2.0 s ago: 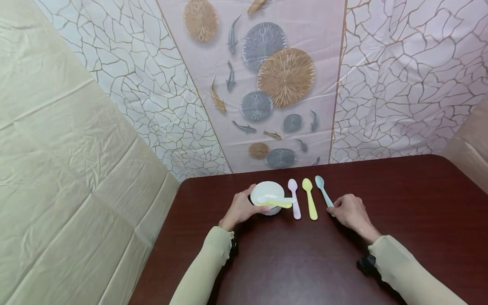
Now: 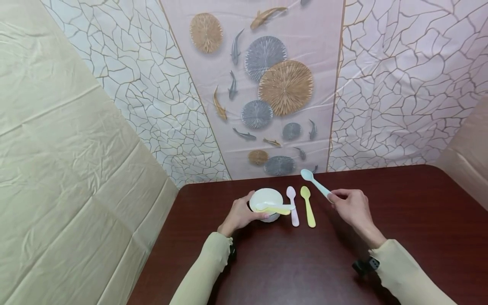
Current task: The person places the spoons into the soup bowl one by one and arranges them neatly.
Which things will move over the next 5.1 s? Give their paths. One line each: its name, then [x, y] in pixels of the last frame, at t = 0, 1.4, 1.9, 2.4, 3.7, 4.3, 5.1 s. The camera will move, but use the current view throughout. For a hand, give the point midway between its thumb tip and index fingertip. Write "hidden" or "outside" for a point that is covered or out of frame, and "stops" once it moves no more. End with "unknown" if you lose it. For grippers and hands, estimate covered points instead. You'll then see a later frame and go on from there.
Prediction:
light blue plastic spoon: [318, 185] [298, 187] [292, 190] [287, 194] [275, 203] stops
right hand: [332, 193] [319, 190] [314, 190] [309, 192] [295, 199] [293, 201] [302, 199]

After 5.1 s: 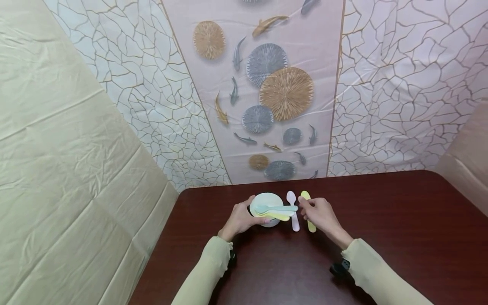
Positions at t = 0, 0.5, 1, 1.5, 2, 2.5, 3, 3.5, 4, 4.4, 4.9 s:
right hand: [303, 203] [313, 208] [316, 213] [316, 218] [317, 222] [317, 224] stops

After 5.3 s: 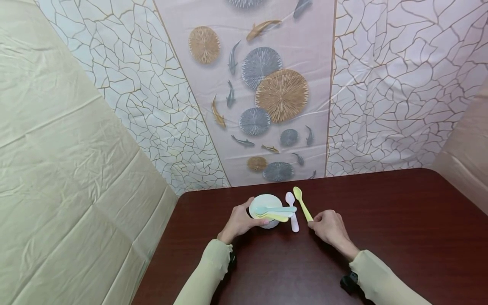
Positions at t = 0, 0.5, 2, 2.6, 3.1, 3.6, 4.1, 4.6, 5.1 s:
yellow plastic spoon: [303, 207] [304, 206] [295, 193] [289, 194] [285, 198] [281, 202] [277, 204] stops
right hand: [315, 224] [316, 220] [316, 198] [311, 196] [308, 197] [303, 199] [298, 200] stops

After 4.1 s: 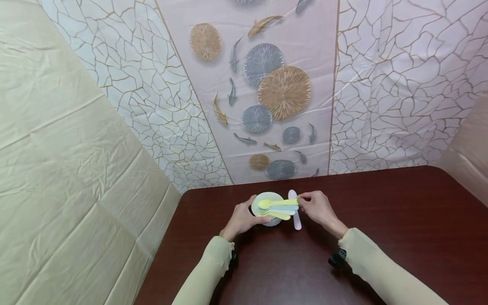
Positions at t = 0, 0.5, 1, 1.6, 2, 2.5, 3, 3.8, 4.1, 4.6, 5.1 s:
right hand: [301, 198] [299, 200] [298, 201] [306, 200] [306, 209] [304, 216] [304, 222] stops

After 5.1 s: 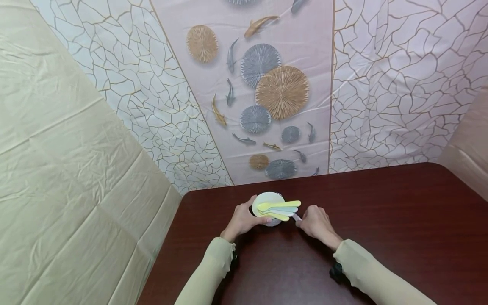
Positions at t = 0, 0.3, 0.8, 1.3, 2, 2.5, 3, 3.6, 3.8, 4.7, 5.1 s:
pink plastic spoon: [290, 211] [290, 211] [290, 211] [292, 209] [294, 207] [299, 204] [301, 199] [302, 196] [302, 194] [297, 192] [293, 193]
right hand: [305, 223] [305, 223] [304, 224] [305, 216] [309, 209] [316, 207] [320, 203] [324, 198] [325, 196] [322, 192] [317, 192]

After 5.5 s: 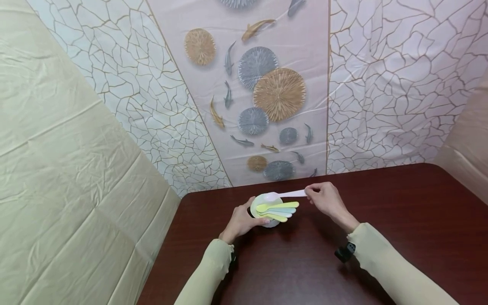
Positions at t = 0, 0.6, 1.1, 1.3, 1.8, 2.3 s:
pink plastic spoon: [286, 195] [280, 197] [277, 201] stops
right hand: [309, 190] [301, 192] [297, 193] stops

